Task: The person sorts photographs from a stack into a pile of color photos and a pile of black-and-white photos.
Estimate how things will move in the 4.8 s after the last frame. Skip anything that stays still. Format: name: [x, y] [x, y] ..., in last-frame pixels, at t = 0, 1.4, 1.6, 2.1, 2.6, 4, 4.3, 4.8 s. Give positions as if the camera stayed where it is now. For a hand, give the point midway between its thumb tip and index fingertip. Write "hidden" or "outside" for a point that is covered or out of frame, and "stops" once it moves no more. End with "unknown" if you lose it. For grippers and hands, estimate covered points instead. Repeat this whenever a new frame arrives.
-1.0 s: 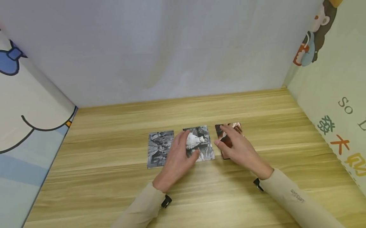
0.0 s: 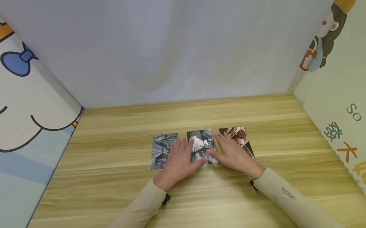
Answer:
black-and-white photo of a white dress: [202, 146] [202, 146] [202, 146] [202, 144] [202, 141] [193, 138] [190, 138] [184, 138]
right hand: [207, 140] [205, 144] [205, 145] [208, 142] [210, 139] [202, 137] [200, 137] [193, 137]

